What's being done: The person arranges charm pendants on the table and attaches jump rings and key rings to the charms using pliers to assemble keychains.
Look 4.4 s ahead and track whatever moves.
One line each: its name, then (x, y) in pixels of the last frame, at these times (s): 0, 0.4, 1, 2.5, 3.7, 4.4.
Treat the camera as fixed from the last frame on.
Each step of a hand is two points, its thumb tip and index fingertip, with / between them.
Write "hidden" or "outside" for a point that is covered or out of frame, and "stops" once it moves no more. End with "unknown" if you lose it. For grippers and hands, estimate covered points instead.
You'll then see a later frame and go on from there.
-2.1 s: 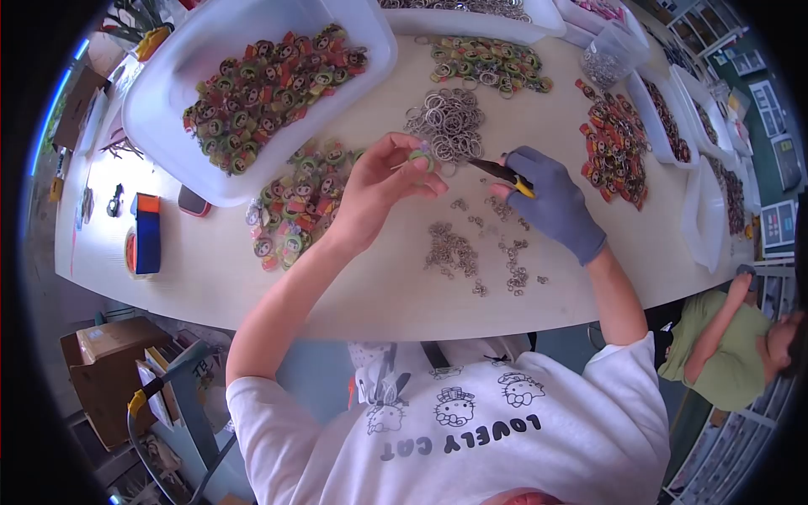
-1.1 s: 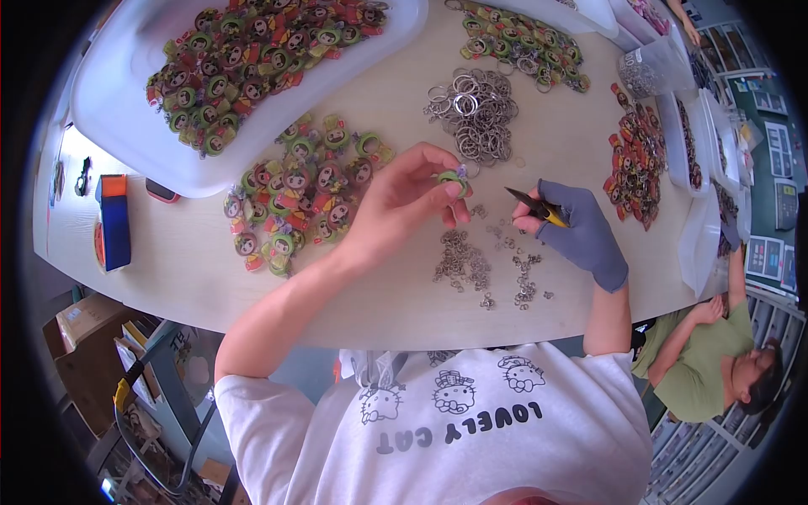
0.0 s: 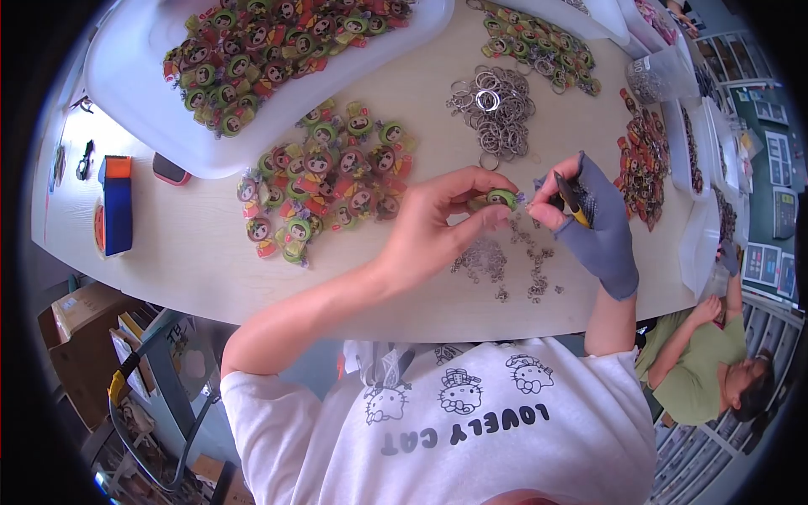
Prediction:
yellow-handled pliers: (571, 199) (566, 197) (549, 195) (571, 143) (491, 233) (502, 212)
green cartoon charm: (499, 198) (502, 202) (471, 221) (452, 187) (400, 205) (407, 186)
small metal jump ring: (526, 206) (525, 205) (511, 215) (483, 177) (452, 222) (460, 196)
left hand: (504, 212)/(511, 190) (507, 218)/(513, 198) (498, 227)/(500, 213) (474, 190)/(470, 172) (465, 222)/(457, 207) (473, 200)/(469, 177)
right hand: (535, 210)/(545, 188) (532, 207)/(545, 187) (523, 210)/(525, 196) (544, 156)/(536, 149) (501, 249)/(523, 228) (511, 225)/(529, 214)

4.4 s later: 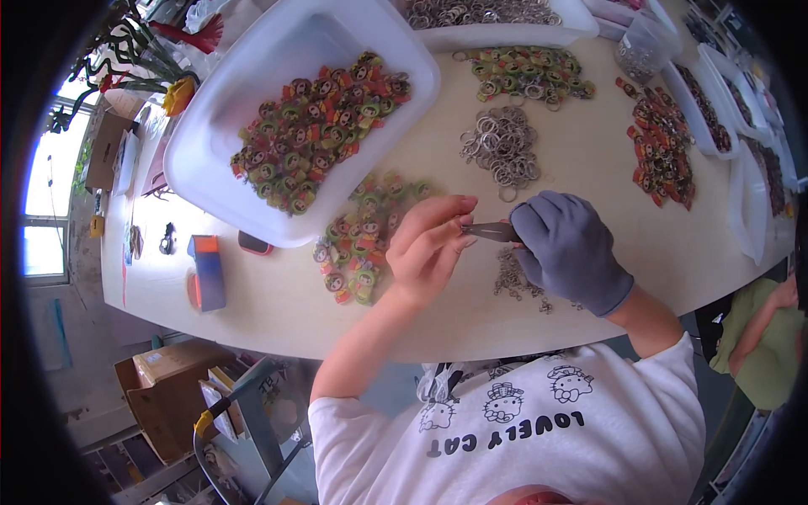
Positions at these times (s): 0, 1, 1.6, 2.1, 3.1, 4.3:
yellow-handled pliers: (502, 232) (606, 173) (580, 198) (554, 191) (551, 160) (522, 150)
green cartoon charm: (444, 230) (539, 115) stops
green cartoon charm: hidden hidden (476, 195) (507, 218) (485, 219) (478, 216)
small metal jump ring: hidden hidden hidden (523, 213) (504, 211) (496, 203)
left hand: (475, 229)/(462, 213) (419, 202)/(414, 183) (499, 203)/(480, 197) (523, 229)/(520, 225) (503, 223)/(500, 211) (490, 216)/(491, 200)
right hand: (516, 241)/(523, 228) (600, 176)/(605, 168) (563, 210)/(571, 200) (532, 215)/(533, 202) (534, 170)/(542, 155) (510, 168)/(508, 171)

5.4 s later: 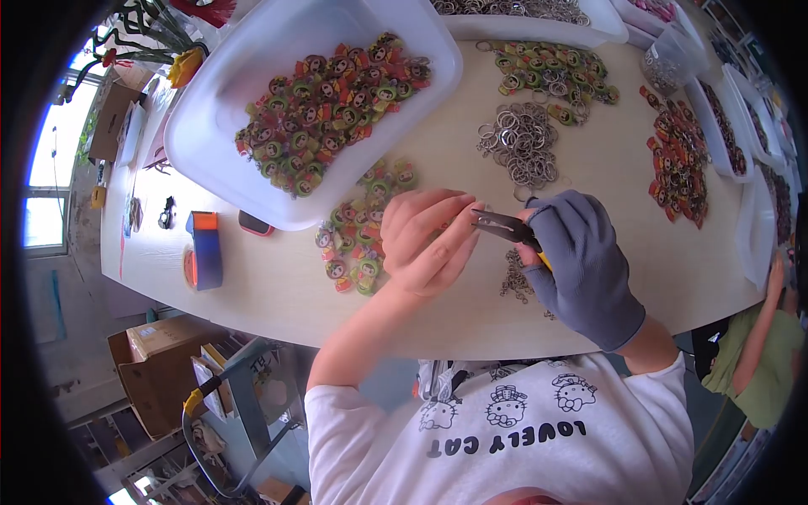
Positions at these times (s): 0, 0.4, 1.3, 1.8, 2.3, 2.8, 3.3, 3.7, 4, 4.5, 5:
yellow-handled pliers: (514, 230) (518, 238) (597, 179) (583, 219) (561, 233) (564, 233) (563, 234) (571, 224) (560, 211) stops
green cartoon charm: hidden hidden (399, 184) (496, 199) (498, 203) (503, 213) (505, 216) (510, 214) (519, 225) (514, 228) (517, 233)
left hand: (479, 224)/(479, 208) (478, 233)/(480, 215) (408, 196)/(402, 185) (497, 190)/(508, 182) (503, 212)/(509, 189) (505, 217)/(516, 199) (503, 217)/(519, 206) (510, 218)/(518, 205) (521, 233)/(521, 221) (519, 232)/(524, 227) (521, 236)/(526, 228)
right hand: (520, 251)/(528, 225) (530, 253)/(540, 232) (587, 187)/(598, 184) (574, 233)/(588, 218) (560, 247)/(565, 228) (567, 245)/(566, 226) (565, 245)/(562, 228) (559, 239)/(562, 227) (542, 228)/(543, 224) stops

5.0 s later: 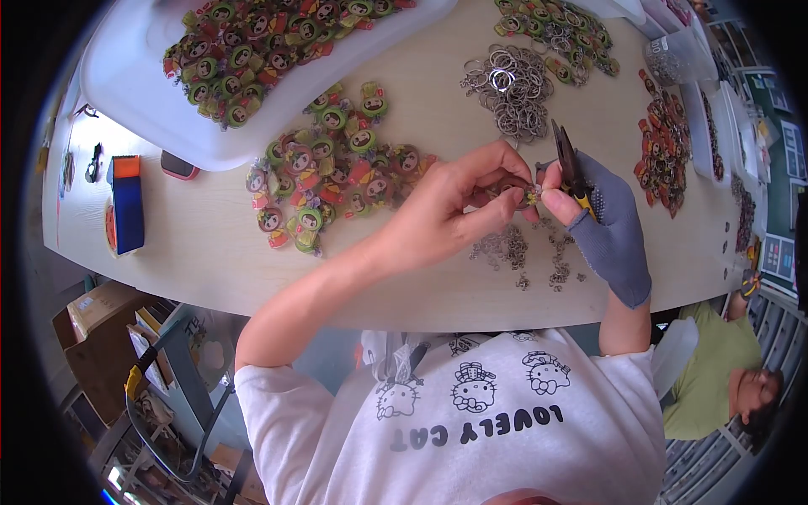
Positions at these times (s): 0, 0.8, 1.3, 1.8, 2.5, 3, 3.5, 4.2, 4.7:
yellow-handled pliers: (572, 170) (550, 81) (572, 111) (579, 125) (516, 175) (514, 182) (518, 191) (677, 178) (633, 211)
green cartoon charm: (518, 193) (480, 151) (481, 157) (474, 156) hidden hidden hidden hidden hidden
small metal jump ring: (539, 191) (502, 147) (502, 148) (501, 145) (472, 153) (474, 161) (478, 175) hidden hidden
left hand: (526, 198)/(527, 187) (488, 158)/(491, 145) (485, 161)/(493, 143) (482, 159)/(488, 140) (464, 165)/(465, 140) (474, 174)/(479, 150) (471, 180)/(478, 160) (396, 155)/(414, 111) (441, 173)/(445, 153)
right hand: (548, 194)/(547, 189) (541, 83)/(557, 68) (556, 132)/(547, 129) (559, 145)/(551, 141) (519, 198)/(531, 162) (517, 209)/(534, 185) (520, 207)/(538, 179) (668, 180)/(678, 174) (620, 216)/(623, 210)

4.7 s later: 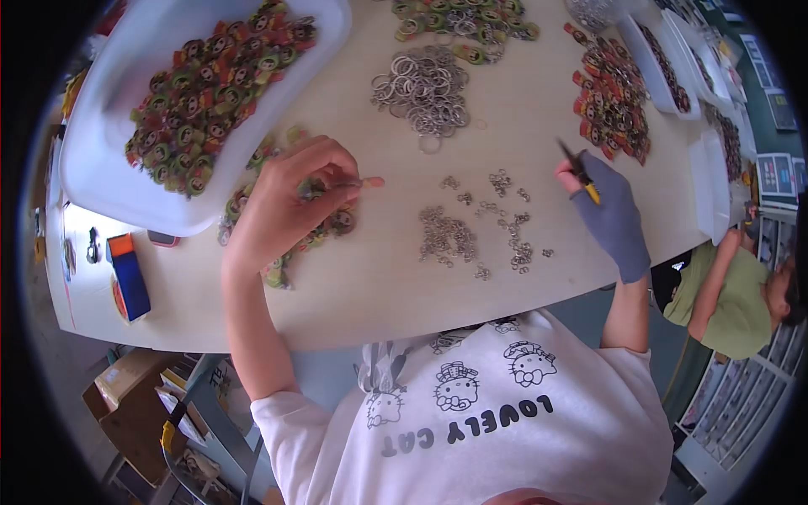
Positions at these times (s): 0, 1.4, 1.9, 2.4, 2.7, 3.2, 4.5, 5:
yellow-handled pliers: (579, 170) (566, 150) (539, 166) (542, 163) (492, 155) (485, 152) (462, 98) (457, 112)
green cartoon charm: (357, 184) (415, 170) (421, 174) (424, 176) (429, 182) (427, 185) (393, 173) (387, 172)
silver key ring with chain: hidden hidden hidden hidden hidden hidden (431, 121) (422, 141)
small metal jump ring: hidden hidden hidden hidden (449, 185) (448, 187) (412, 161) (409, 157)
left hand: (355, 193)/(352, 175) (415, 174)/(420, 164) (417, 172)/(425, 167) (425, 180)/(429, 168) (432, 190)/(438, 176) (432, 192)/(437, 178) (402, 176)/(402, 160) (397, 173)/(395, 160)
right hand: (566, 179)/(569, 172) (551, 159)/(558, 148) (532, 175)/(544, 162) (525, 173)/(536, 159) (461, 186)/(465, 166) (457, 184)/(462, 158) (443, 119)/(448, 117) (436, 133)/(437, 133)

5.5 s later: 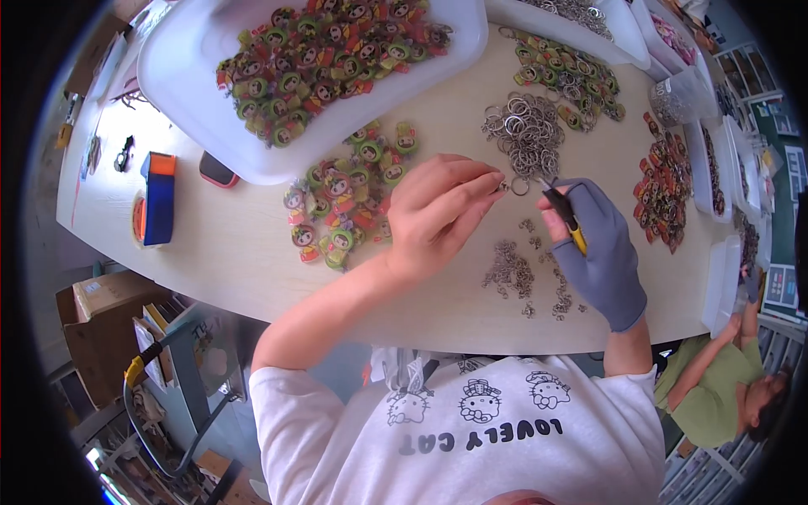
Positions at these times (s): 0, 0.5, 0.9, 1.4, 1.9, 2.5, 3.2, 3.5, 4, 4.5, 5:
yellow-handled pliers: (563, 210) (522, 221) (523, 227) (534, 228) (667, 238) (583, 260) (587, 228) (589, 219) (595, 218) (595, 229) (598, 225)
green cartoon charm: hidden hidden hidden hidden hidden (504, 173) (527, 222) (529, 226) (531, 230) (528, 238) (532, 240)
small metal jump ring: (501, 183) (490, 205) (493, 212) hidden hidden hidden hidden hidden hidden hidden hidden
left hand: (490, 195)/(495, 176) (490, 213)/(492, 201) (496, 218)/(499, 204) (507, 224)/(512, 203) (394, 156)/(429, 136) (505, 180)/(504, 169) (531, 229)/(529, 216) (533, 233)/(532, 219) (535, 242)/(534, 223) (535, 250)/(535, 234) (538, 254)/(542, 234)
right hand: (547, 221)/(556, 198) (526, 242)/(538, 212) (525, 239)/(539, 220) (542, 240)/(556, 228) (657, 235)/(660, 232) (576, 267)/(588, 258) (558, 236)/(564, 229) (558, 228)/(568, 215) (559, 231)/(573, 219) (556, 243)/(571, 226) (560, 239)/(573, 225)

